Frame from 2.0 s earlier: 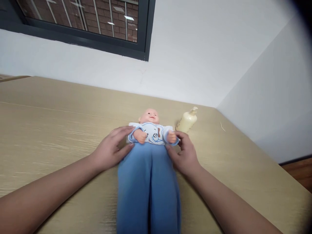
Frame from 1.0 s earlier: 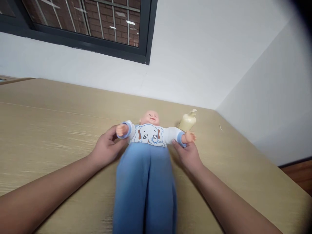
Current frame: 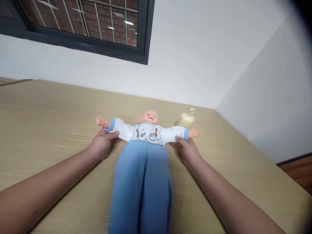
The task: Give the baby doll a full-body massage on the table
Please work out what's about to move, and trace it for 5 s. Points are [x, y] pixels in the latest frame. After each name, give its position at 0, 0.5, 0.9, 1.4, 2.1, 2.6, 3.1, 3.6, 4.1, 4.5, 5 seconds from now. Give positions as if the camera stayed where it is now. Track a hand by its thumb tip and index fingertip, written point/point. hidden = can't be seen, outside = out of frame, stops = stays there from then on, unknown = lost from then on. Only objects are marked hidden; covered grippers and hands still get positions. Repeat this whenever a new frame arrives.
baby doll in white top and blue pants: [146, 151] [146, 149] [147, 157] [147, 160] [146, 147] [146, 154] [147, 159] [146, 152] [146, 149] [146, 159] [146, 160]
left hand: [122, 131]/[122, 126] [121, 130]/[121, 129] [129, 145]/[135, 131] [128, 148]/[139, 135] [120, 127]/[121, 126] [129, 138]/[130, 131] [128, 148]/[139, 135] [123, 131]/[122, 129] [124, 130]/[123, 128] [128, 147]/[137, 135] [126, 149]/[139, 137]

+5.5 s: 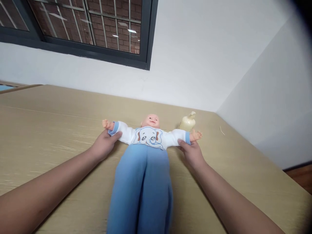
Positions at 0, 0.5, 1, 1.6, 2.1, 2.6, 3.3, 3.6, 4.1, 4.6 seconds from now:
baby doll in white top and blue pants: [147, 157] [147, 151] [147, 161] [148, 158] [147, 148] [146, 155] [146, 155] [146, 150] [147, 147] [150, 149]

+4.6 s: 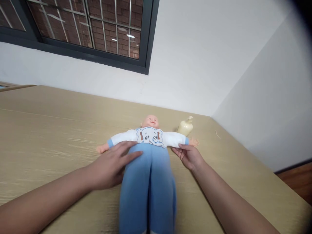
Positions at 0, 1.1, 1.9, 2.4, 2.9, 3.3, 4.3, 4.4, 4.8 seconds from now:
baby doll in white top and blue pants: [149, 153] [149, 154] [149, 160] [151, 158] stops
left hand: [125, 169]/[141, 154] [127, 187]/[141, 173] [138, 181]/[149, 165] [138, 191]/[152, 178] [141, 189]/[154, 189] [135, 187]/[145, 166] [138, 192]/[152, 177] [138, 193]/[153, 179] [142, 190]/[155, 192]

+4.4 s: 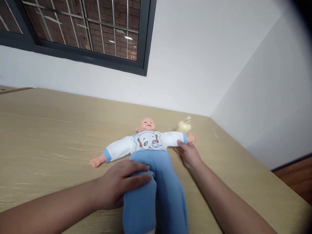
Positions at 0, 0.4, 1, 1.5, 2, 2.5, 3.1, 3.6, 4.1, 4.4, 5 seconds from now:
left hand: [138, 193]/[152, 179] [141, 191]/[155, 192] [138, 182]/[149, 168] [142, 171]/[149, 159] [137, 186]/[150, 170] [141, 188]/[154, 184] [138, 179]/[145, 155] [142, 174]/[150, 163] [137, 190]/[150, 171] [139, 191]/[152, 182] [139, 184]/[151, 167]
right hand: [178, 140]/[177, 137] [177, 142]/[176, 139] [175, 144]/[177, 138] [173, 154]/[161, 141] unknown

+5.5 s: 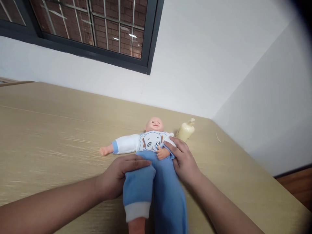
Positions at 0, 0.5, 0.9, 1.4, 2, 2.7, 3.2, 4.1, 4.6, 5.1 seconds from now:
left hand: [144, 176]/[155, 166] [138, 192]/[152, 170] [139, 193]/[155, 185] [140, 192]/[151, 166] [142, 184]/[156, 170] [140, 193]/[155, 187] [140, 189]/[153, 173] [139, 186]/[154, 172] [137, 185]/[153, 175] [122, 181]/[144, 171]
right hand: [178, 156]/[165, 143] [180, 145]/[181, 139] [180, 145]/[179, 144] [179, 147]/[182, 142] [179, 159]/[167, 141] [183, 145]/[181, 142] [182, 146]/[185, 139] [176, 153]/[172, 138] [178, 146]/[173, 146] [172, 170]/[170, 144]

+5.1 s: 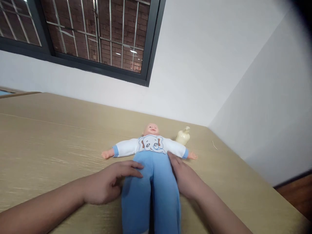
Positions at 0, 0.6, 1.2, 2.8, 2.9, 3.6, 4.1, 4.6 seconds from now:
baby doll in white top and blue pants: [151, 161] [148, 159] [147, 158] [140, 165] stops
left hand: [120, 187]/[142, 176] [133, 165]/[132, 168] [131, 163]/[129, 167] [124, 147]/[122, 143] [126, 149]/[125, 144] [128, 152]/[129, 147] [127, 151]/[125, 146] [128, 150]/[127, 147]
right hand: [169, 176]/[167, 151] [161, 195]/[153, 161] [157, 197]/[149, 181] unknown

